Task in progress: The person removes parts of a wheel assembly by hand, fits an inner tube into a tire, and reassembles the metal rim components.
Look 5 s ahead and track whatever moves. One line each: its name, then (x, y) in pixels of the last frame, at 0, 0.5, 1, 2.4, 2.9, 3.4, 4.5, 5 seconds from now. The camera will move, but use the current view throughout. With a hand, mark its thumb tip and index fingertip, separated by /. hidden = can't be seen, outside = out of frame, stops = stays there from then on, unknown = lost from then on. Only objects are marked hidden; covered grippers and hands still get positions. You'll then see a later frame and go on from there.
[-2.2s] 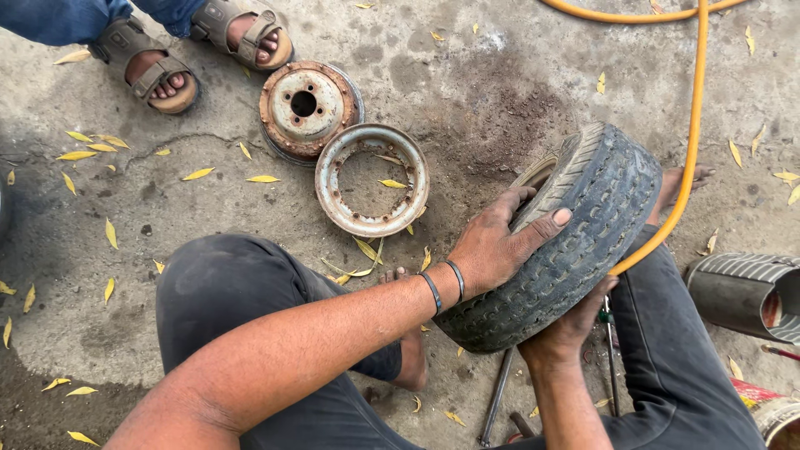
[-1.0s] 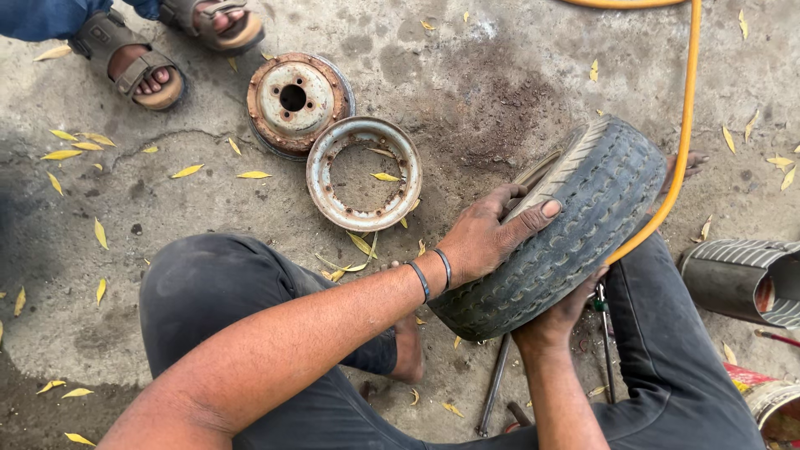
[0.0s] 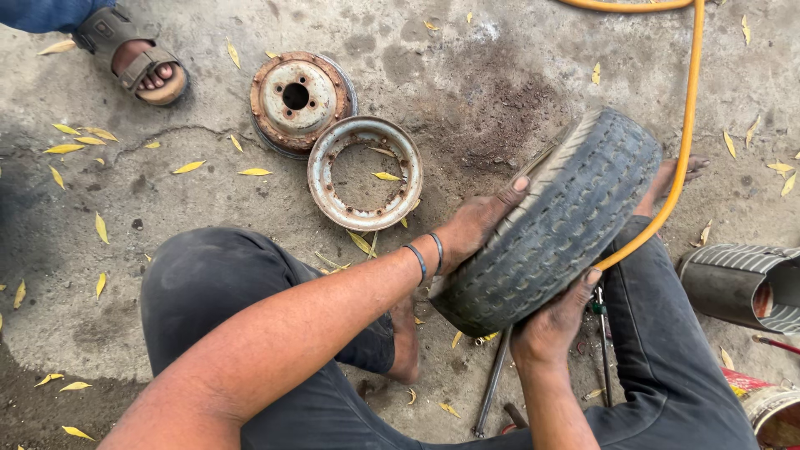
small worn rubber tire: (545, 222) (578, 207) (531, 184) stops
silver ring-shaped rim half: (365, 174) (365, 174) (365, 174) (379, 204) (477, 222) (468, 268) (506, 253) (486, 225)
yellow air hose: (689, 131) (674, 212) stops
left hand: (522, 184)/(527, 225) (625, 236)/(565, 229) (536, 278)/(543, 230) (358, 154)/(353, 144) (465, 174)/(465, 170) (424, 228)/(431, 222) (446, 232)/(474, 206) (417, 198)/(425, 193)
right hand: (596, 276)/(560, 238) (635, 295)/(600, 246) (557, 289)/(524, 269) (539, 282)/(530, 283) (543, 258)/(580, 220) (508, 284)/(512, 259) (538, 267)/(552, 244) (524, 262)/(530, 245)

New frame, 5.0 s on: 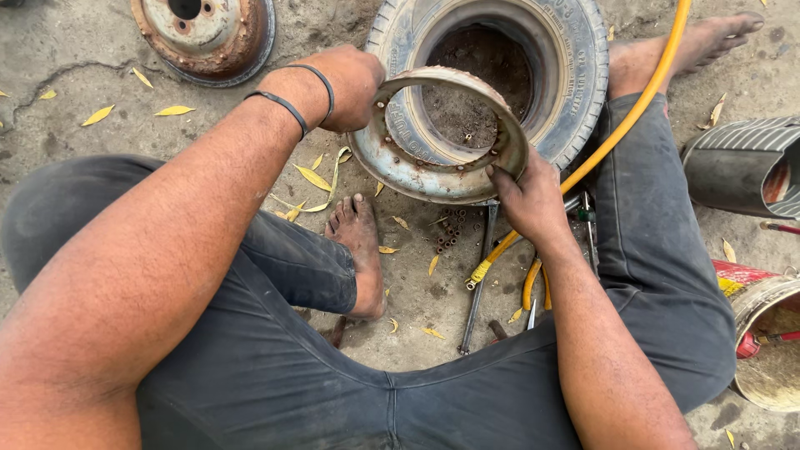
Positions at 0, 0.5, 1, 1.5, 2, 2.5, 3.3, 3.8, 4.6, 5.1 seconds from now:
silver ring-shaped rim half: (438, 135) (437, 146) (451, 149) (492, 106) (495, 93) (487, 80) stops
steel-handled hammer: (569, 205) hidden hidden hidden hidden hidden hidden (558, 216) (527, 237) (600, 134)
left hand: (352, 113)/(363, 105) (350, 132)/(353, 117) (363, 131)/(362, 116) (405, 108)/(398, 90) (412, 95)/(398, 79) (406, 84)/(390, 60) (436, 107)/(427, 104) (424, 166)/(450, 140) (426, 155)/(459, 131) (425, 154)/(463, 131)
right hand: (489, 173)/(497, 152) (492, 171)/(505, 153) (509, 178)/(517, 164) (554, 154)/(559, 148) (550, 149)/(557, 137) (519, 157)/(555, 118) (557, 166)/(567, 169) (537, 221)/(552, 229) (526, 219)/(516, 240) (541, 166)/(539, 183)

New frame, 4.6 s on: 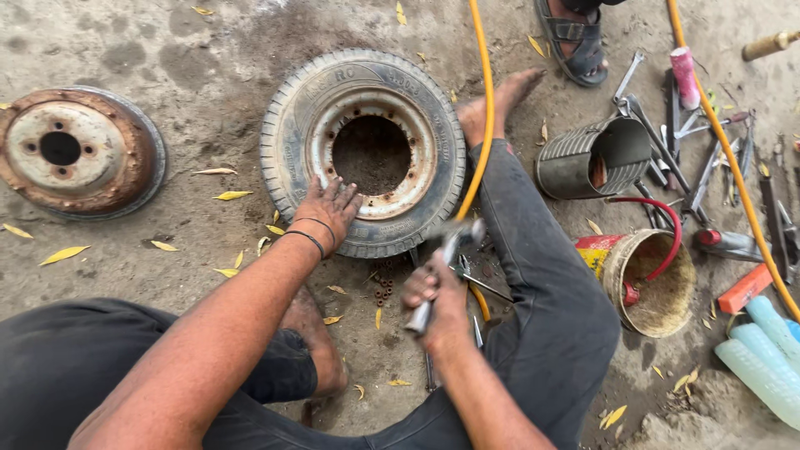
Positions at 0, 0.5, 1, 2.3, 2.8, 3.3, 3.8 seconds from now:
small worn rubber tire: (362, 153) (362, 153) (362, 153) (362, 153) (365, 152) (387, 119) (480, 120)
silver ring-shaped rim half: (371, 153) (371, 153) (371, 153) (371, 153) (369, 157) (416, 109) (447, 132)
steel-handled hammer: (440, 269) (464, 174) (414, 183) (455, 239) (437, 282) stops
left hand: (336, 223)/(359, 196) (336, 223)/(362, 195) (325, 235)/(357, 200) (345, 190)/(335, 148) (261, 135)/(270, 169) (327, 65)/(318, 85) (126, 125)/(88, 134)
right hand: (435, 254)/(434, 273) (432, 208)/(436, 221) (409, 219)/(413, 233) (427, 256)/(465, 234) (412, 243)/(447, 218) (382, 211)/(432, 151) (522, 203)/(516, 154)

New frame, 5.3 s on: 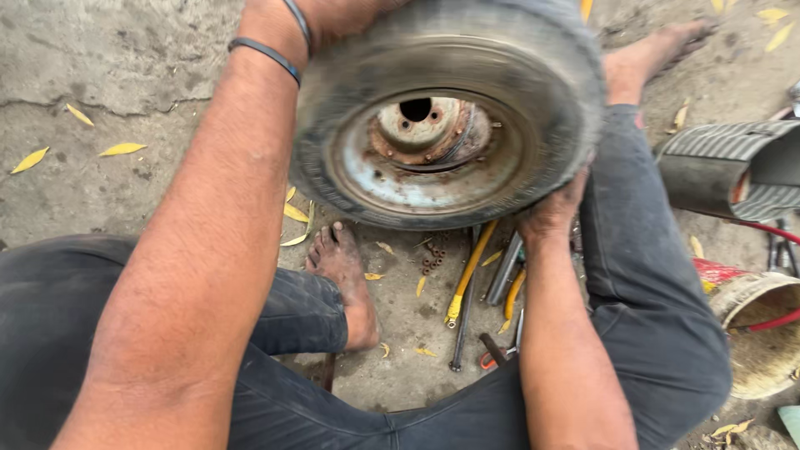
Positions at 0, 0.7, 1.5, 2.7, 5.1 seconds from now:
small worn rubber tire: (444, 106) (416, 101) (418, 105) (419, 103) (403, 102)
silver ring-shaped rim half: (431, 153) (423, 108) (420, 108) (416, 103) (401, 105)
left hand: outside/(359, 5) (371, 52)/outside (375, 47)/outside (370, 38)/outside (346, 52)/(279, 14)
right hand: (591, 157)/(553, 131) (495, 143)/(523, 133) (494, 140)/(521, 134) (487, 127)/(536, 123) (477, 125)/(543, 81)

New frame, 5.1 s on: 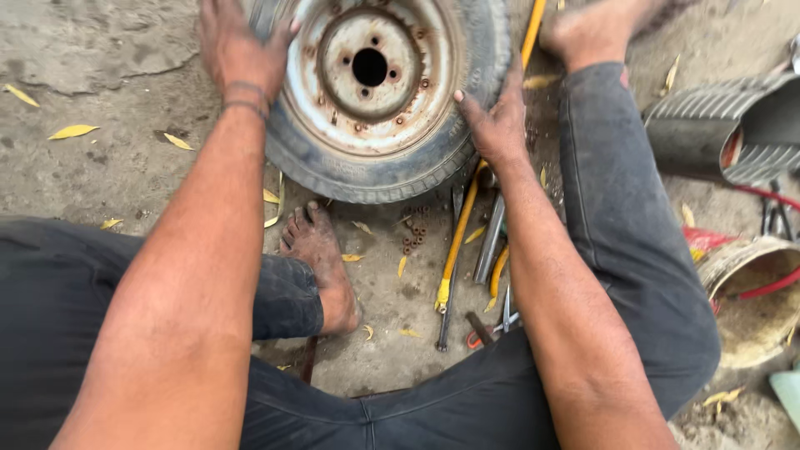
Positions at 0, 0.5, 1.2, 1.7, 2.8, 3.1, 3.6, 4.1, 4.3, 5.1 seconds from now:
small rusty nut: hidden hidden hidden (403, 232) (305, 73) (293, 80) stops
left hand: (305, 9)/outside (264, 38)/(165, 1) (250, 35)/(178, 9) (246, 29)/outside (261, 50)/(181, 18) (261, 53)/(184, 21) (262, 55)/(184, 22) (261, 54)/(184, 23) (258, 51)/(177, 17) (265, 56)/(188, 25)
right hand: (453, 88)/(523, 36) (420, 206)/(426, 199) (421, 216)/(427, 195) (399, 235)/(404, 230) (313, 77)/(308, 61) (301, 91)/(298, 74) (305, 94)/(300, 68) (304, 91)/(301, 76) (305, 93)/(297, 68) (307, 94)/(300, 68)

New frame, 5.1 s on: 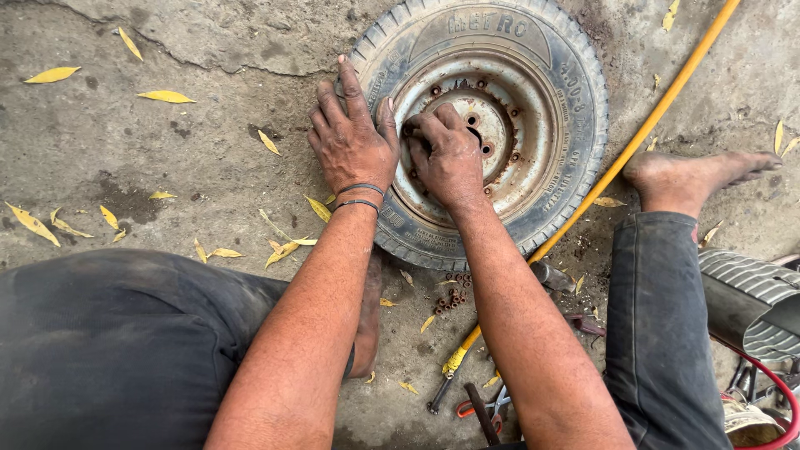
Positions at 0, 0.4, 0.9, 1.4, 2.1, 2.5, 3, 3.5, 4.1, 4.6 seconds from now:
small rusty nut: hidden hidden hidden hidden hidden hidden (462, 281) (421, 177) stops
left hand: (389, 98)/(339, 50) (387, 96)/(338, 50) (387, 96)/(336, 48) (389, 91)/(334, 41) (387, 91)/(339, 57) (388, 96)/(346, 72) (397, 82)/(343, 44) (396, 81)/(336, 28) (395, 87)/(337, 37) (397, 102)/(353, 75)
right hand: (410, 143)/(416, 119) (411, 141)/(413, 122) (406, 142)/(416, 123) (406, 139)/(414, 120) (431, 166)/(443, 148) (472, 277)/(484, 268) (462, 279)/(473, 273) (425, 176)/(429, 170) (420, 172)/(427, 165) (458, 296)/(463, 289)

